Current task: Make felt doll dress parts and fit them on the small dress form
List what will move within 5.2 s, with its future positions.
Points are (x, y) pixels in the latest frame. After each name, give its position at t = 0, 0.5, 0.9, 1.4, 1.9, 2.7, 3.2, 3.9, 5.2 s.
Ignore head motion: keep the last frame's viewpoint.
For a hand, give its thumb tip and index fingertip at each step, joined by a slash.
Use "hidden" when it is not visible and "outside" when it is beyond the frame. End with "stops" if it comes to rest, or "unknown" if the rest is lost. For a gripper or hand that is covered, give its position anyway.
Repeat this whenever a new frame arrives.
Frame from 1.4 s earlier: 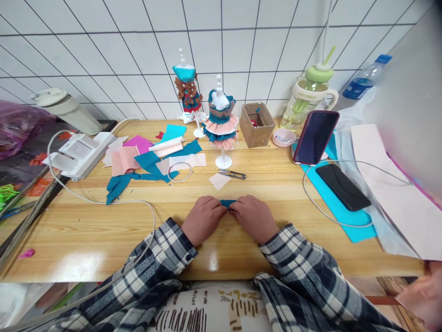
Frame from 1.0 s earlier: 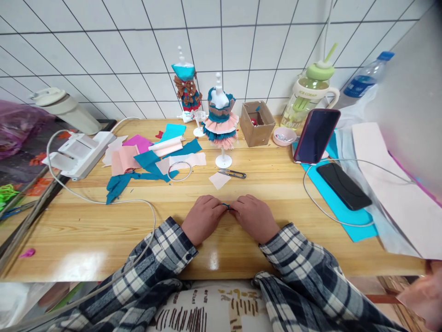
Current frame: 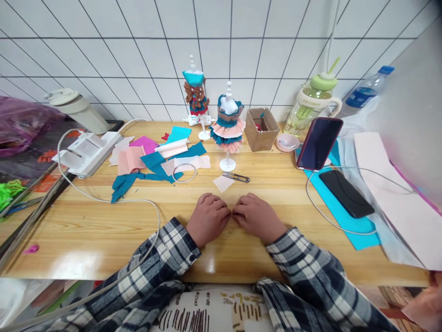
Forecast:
small pale pink felt piece: (223, 184) (226, 195) (227, 198) (226, 200) (227, 203) (226, 208) (228, 209) hidden (226, 184)
left hand: (231, 214)/(230, 216) (227, 212)/(230, 212) (227, 211)/(227, 214) (226, 211)/(229, 210) (227, 212)/(226, 212) (227, 212)/(226, 211) (227, 212)/(226, 212) (226, 209)/(230, 208) (225, 183)/(226, 188)
right hand: (234, 212)/(235, 213) (231, 207)/(226, 203) (230, 212)/(230, 211) (232, 210)/(232, 211) (233, 209)/(232, 212) (233, 209)/(232, 212) (233, 210)/(232, 212) (232, 209)/(231, 210) (263, 179)/(261, 181)

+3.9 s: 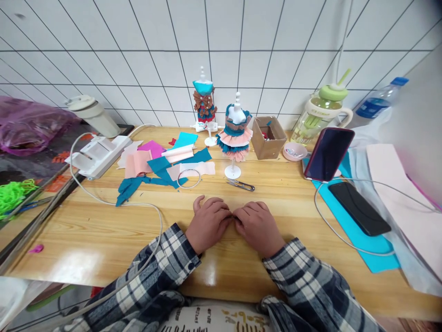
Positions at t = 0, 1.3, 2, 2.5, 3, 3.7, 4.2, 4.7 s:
small teal felt piece: hidden (233, 187) (235, 191) (237, 194) (238, 195) (233, 192) (237, 202) (243, 217)
small pale pink felt piece: hidden (231, 192) (229, 193) (235, 199) (239, 201) (232, 199) (236, 212) (239, 222)
left hand: (229, 218)/(234, 217) (229, 192)/(230, 196) (226, 198)/(226, 202) (229, 203)/(229, 206) (230, 205)/(232, 207) (226, 200)/(228, 202) (228, 205)/(232, 204) (230, 212)/(237, 212)
right hand: (236, 219)/(235, 219) (269, 188)/(267, 190) (229, 210)/(229, 210) (230, 203)/(230, 205) (232, 201)/(235, 206) (229, 206)/(230, 203) (236, 203)/(234, 200) (241, 205)/(235, 211)

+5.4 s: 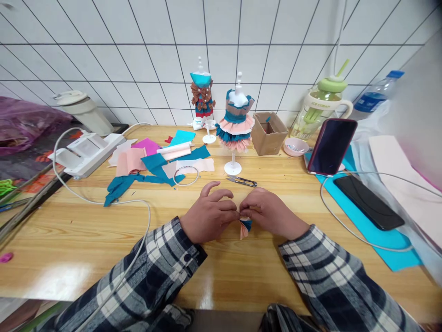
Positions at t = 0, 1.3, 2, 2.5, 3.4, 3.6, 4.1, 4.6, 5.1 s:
small teal felt piece: (247, 224) (242, 191) (247, 195) (228, 210) (240, 204) (242, 204) (228, 202) (236, 205) (235, 212)
small pale pink felt piece: (244, 231) (240, 197) (241, 194) (241, 213) (240, 197) (240, 208) (234, 204) (237, 208) (228, 222)
left hand: (233, 215)/(242, 222) (237, 202)/(239, 205) (242, 210)/(244, 212) (238, 214)/(242, 207) (237, 205)/(234, 210) (238, 207)/(234, 212) (236, 209)/(236, 185) (232, 205)/(235, 203) (238, 216)/(239, 217)
right hand: (242, 211)/(240, 216) (234, 205)/(232, 199) (238, 204)/(243, 193) (238, 201)/(242, 203) (236, 219)/(238, 176) (239, 212)/(231, 199) (242, 203)/(237, 203) (239, 209)/(233, 202) (237, 213)/(234, 210)

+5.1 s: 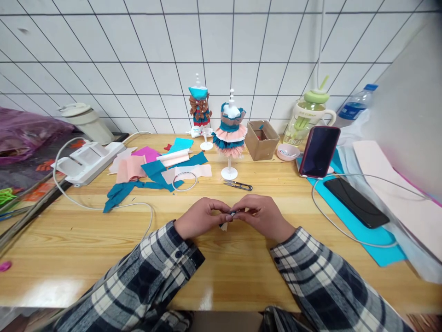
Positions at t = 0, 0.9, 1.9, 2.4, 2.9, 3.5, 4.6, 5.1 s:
small teal felt piece: (231, 214) (230, 201) (224, 196) (224, 197) (226, 200) (225, 201) (225, 206) hidden
small pale pink felt piece: (225, 224) (226, 213) (220, 211) (220, 213) (222, 215) (221, 215) (220, 220) (220, 219)
black thread snips: (239, 185) (241, 188) (234, 200) (233, 201) (231, 204) (229, 205) stops
left hand: (234, 218)/(236, 219) (232, 204)/(231, 203) (228, 200)/(227, 203) (228, 201)/(228, 204) (230, 204)/(229, 207) (229, 205)/(229, 205) (229, 210)/(228, 214) (228, 208)/(228, 210)
right hand: (233, 215)/(231, 212) (247, 190)/(245, 190) (237, 198)/(238, 207) (236, 200)/(237, 209) (232, 203)/(233, 208) (231, 203)/(232, 207) (228, 207)/(234, 212) (230, 203)/(236, 211)

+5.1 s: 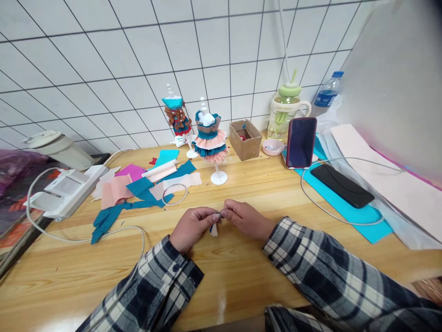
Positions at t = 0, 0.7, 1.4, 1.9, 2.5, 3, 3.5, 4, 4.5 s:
small teal felt piece: hidden hidden hidden (224, 211) (217, 206) (211, 202) (213, 204) (217, 208) (218, 208)
small pale pink felt piece: (214, 229) (211, 205) (217, 212) (222, 214) (215, 210) (212, 205) (215, 208) (219, 209) (220, 210)
black thread snips: (221, 216) (229, 204) (234, 206) (234, 209) (234, 208) (228, 201) (221, 210) (220, 214) (220, 215)
left hand: (220, 216)/(221, 218) (209, 204)/(212, 198) (215, 213)/(218, 212) (215, 215)/(218, 215) (221, 221)/(216, 197) (213, 209)/(212, 207) (217, 211)/(216, 210) (221, 214)/(221, 214) (221, 215)/(222, 215)
right hand: (221, 210)/(229, 217) (215, 212)/(214, 209) (222, 213)/(222, 207) (220, 224)/(219, 206) (225, 211)/(225, 210) (228, 202)/(226, 205) (222, 211)/(227, 218) stops

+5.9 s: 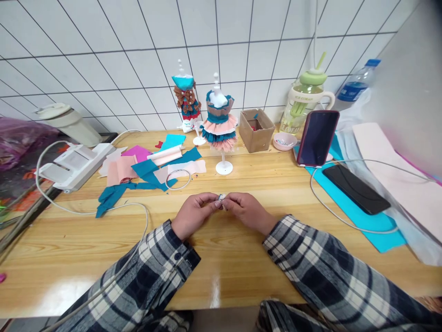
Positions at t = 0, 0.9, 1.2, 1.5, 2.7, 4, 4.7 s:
small teal felt piece: (219, 196) (214, 198) (213, 193) (217, 195) (219, 203) (207, 209) (226, 192)
small pale pink felt piece: (222, 197) (214, 195) (215, 192) (219, 194) (219, 200) (214, 207) (228, 199)
black thread snips: (223, 205) (216, 197) (225, 191) (221, 194) (239, 186) stops
right hand: (222, 202)/(225, 211) (220, 202)/(225, 212) (227, 193)/(229, 205) (224, 201)/(226, 208) (232, 190)/(235, 196) (225, 204)/(223, 206) (228, 193)/(236, 206)

